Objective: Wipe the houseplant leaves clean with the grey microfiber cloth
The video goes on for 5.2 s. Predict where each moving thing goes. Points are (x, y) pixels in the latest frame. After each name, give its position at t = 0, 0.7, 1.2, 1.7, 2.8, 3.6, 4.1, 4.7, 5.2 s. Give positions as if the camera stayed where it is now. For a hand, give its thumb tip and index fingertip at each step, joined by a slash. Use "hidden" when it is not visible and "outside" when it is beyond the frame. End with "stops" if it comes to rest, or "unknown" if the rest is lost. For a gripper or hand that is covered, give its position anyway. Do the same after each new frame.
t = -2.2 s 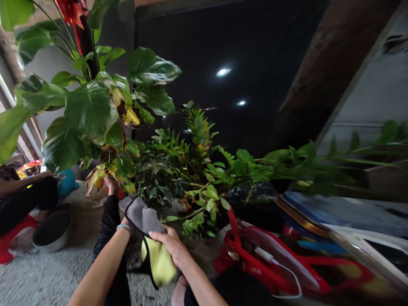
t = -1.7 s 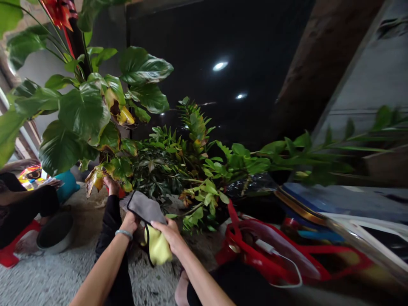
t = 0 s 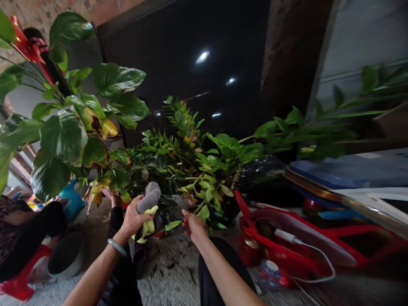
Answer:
grey and yellow microfiber cloth: (149, 208) (154, 173) (162, 184) (167, 196) (150, 191) (139, 203) (141, 208) (151, 214) (160, 208)
left hand: (151, 214)/(145, 196) (154, 180)/(147, 169) (162, 188)/(158, 177) (167, 200)/(163, 190) (146, 201)/(142, 185) (141, 211)/(138, 198) (144, 214)/(141, 205) (152, 223)/(151, 208) (162, 218)/(161, 204)
right hand: (180, 209)/(186, 217) (186, 208)/(188, 209) (188, 210)/(189, 210) (191, 212)/(192, 210) (188, 214)/(189, 211) (186, 216)/(187, 212) (187, 216)/(187, 212) (190, 217)/(190, 214) (189, 218)/(190, 215)

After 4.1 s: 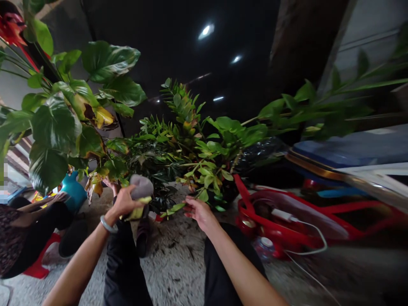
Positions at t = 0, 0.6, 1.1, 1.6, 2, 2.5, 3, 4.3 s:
grey and yellow microfiber cloth: (140, 196) (150, 201) (158, 195) (162, 179) (170, 162) (170, 193) (168, 204) (162, 172)
left hand: (144, 201)/(140, 193) (151, 209)/(150, 195) (161, 204)/(160, 191) (168, 191)/(167, 177) (173, 168)/(171, 154) (172, 197)/(173, 182) (168, 212)/(173, 198) (163, 183)/(160, 168)

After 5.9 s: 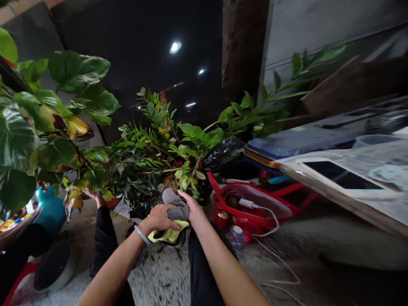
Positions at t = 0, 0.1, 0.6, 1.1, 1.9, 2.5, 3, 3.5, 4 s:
grey and yellow microfiber cloth: hidden (169, 227) (174, 220) (175, 209) (169, 208) (169, 204) (151, 223) (145, 229) (143, 193)

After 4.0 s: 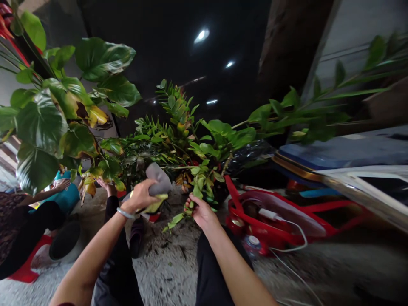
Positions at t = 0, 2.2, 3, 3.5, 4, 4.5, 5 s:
grey and yellow microfiber cloth: (157, 186) (126, 182) (135, 245) (131, 240) (117, 166) (122, 164) (133, 186)
left hand: (159, 199)/(159, 186) (124, 188)/(121, 172) (138, 253)/(141, 233) (131, 248)/(134, 228) (118, 170)/(112, 158) (124, 169)/(116, 162) (135, 189)/(131, 178)

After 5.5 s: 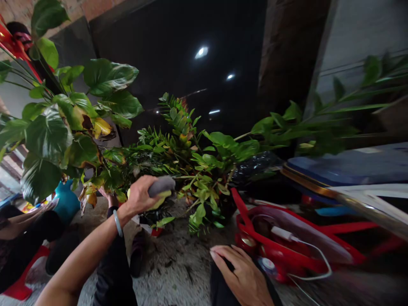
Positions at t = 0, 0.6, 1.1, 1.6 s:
grey and yellow microfiber cloth: (159, 190) (161, 191) (153, 210) (136, 236)
left hand: (164, 195)/(161, 184) (162, 197)/(162, 185) (156, 216)/(155, 203) (138, 241)/(139, 227)

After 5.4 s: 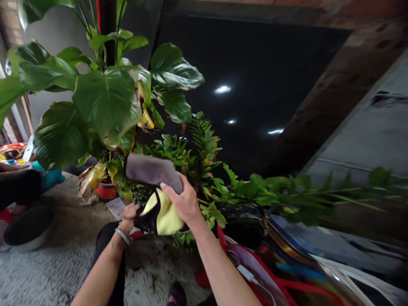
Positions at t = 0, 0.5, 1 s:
grey and yellow microfiber cloth: (158, 189) (160, 213) (175, 208)
right hand: (161, 185)/(168, 175) (161, 204)/(164, 192) (180, 198)/(180, 193)

